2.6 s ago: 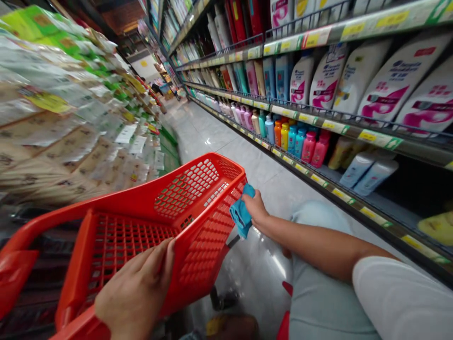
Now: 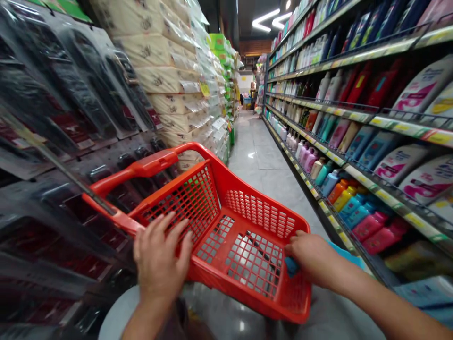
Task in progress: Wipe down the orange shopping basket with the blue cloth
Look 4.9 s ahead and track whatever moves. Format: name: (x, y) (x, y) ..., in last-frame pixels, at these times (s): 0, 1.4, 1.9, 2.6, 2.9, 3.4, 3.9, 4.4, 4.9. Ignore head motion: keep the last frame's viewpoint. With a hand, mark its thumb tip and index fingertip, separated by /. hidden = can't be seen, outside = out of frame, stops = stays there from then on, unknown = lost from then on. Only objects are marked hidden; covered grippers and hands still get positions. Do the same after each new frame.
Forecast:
orange wheeled shopping basket: (226, 231) (224, 219) (204, 211) (198, 208) (197, 214) (201, 220) (210, 230) (217, 230) hidden
blue cloth: (319, 257) (219, 241) (214, 242) (209, 252) (227, 226) (216, 251) (269, 284) (189, 209) (169, 268)
left hand: (189, 237)/(188, 224) (93, 227)/(89, 229) (91, 221)/(133, 222) (81, 219)/(133, 223) (88, 216)/(135, 221) (85, 218)/(135, 220) (86, 219)/(137, 219) (81, 230)/(134, 225) unknown
right hand: (300, 265)/(293, 267) (211, 256)/(206, 247) (207, 253)/(202, 247) (205, 268)/(200, 259) (214, 241)/(216, 233) (214, 265)/(212, 257) (253, 292)/(245, 278) (184, 210)/(191, 199) (178, 293)/(161, 266)

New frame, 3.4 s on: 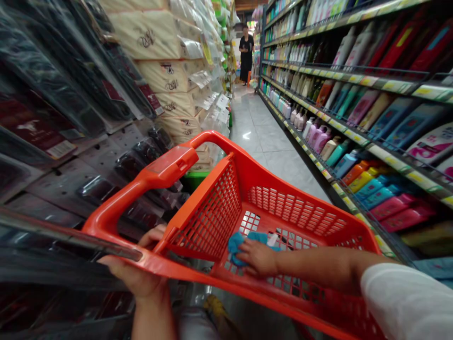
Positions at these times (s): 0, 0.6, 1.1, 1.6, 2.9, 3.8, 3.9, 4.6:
orange wheeled shopping basket: (248, 231) (259, 241) (268, 240) hidden (304, 244) (324, 252) (353, 274) (338, 231)
blue cloth: (246, 247) (312, 278) (219, 212) (235, 309) (258, 275) (346, 208) (391, 246) (375, 275)
left hand: (97, 265)/(163, 242) (97, 264)/(164, 240) (94, 281)/(161, 247) unknown
right hand: (248, 263)/(243, 254) (297, 288)/(284, 273) (214, 215)/(218, 200) (256, 339)/(226, 311) (266, 286)/(248, 271) (349, 219)/(337, 207) (390, 255)/(382, 228) (376, 318)/(363, 315)

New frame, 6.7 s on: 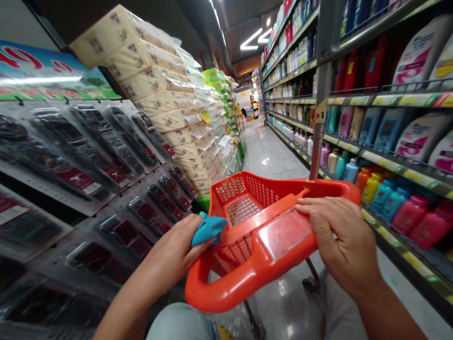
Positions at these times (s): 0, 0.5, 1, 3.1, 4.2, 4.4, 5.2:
orange wheeled shopping basket: (262, 222) (257, 205) (255, 208) (254, 212) (266, 201) (268, 196) (267, 202)
blue cloth: (210, 230) (287, 198) (227, 229) hidden (275, 216) (274, 217) (243, 230)
left hand: (215, 241)/(214, 234) (288, 206)/(287, 198) (225, 231)/(238, 229) unknown
right hand: (313, 214)/(297, 211) (310, 220)/(290, 211) (312, 212)/(294, 208) (326, 202)/(325, 211) (306, 185)/(314, 202) (310, 182)/(317, 197) (312, 182)/(307, 182)

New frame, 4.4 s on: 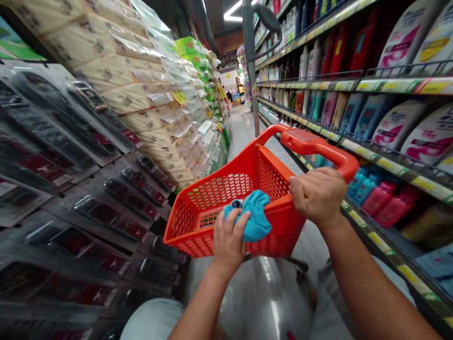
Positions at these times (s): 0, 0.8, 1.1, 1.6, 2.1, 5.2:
orange wheeled shopping basket: (244, 194) (244, 199) (244, 199) (252, 199) (249, 192) (248, 203)
blue cloth: (251, 215) (218, 231) (201, 237) (273, 252) (294, 187) (237, 283)
left hand: (239, 231)/(246, 213) (208, 247)/(213, 226) (195, 250)/(198, 232) (260, 277)/(260, 250) (238, 236)/(233, 249) (265, 285)/(255, 255)
right hand: (289, 178)/(296, 193) (292, 176)/(287, 175) (290, 177)/(285, 164) (281, 250)/(271, 232) (287, 197)/(288, 185) (244, 272)/(236, 267)

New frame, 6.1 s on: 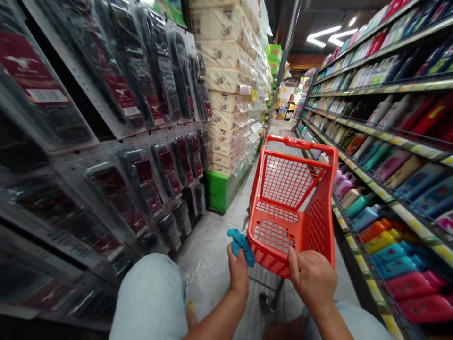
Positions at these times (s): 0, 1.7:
blue cloth: (241, 246) (247, 286)
left hand: (239, 247)/(238, 241) (248, 290)/(249, 277)

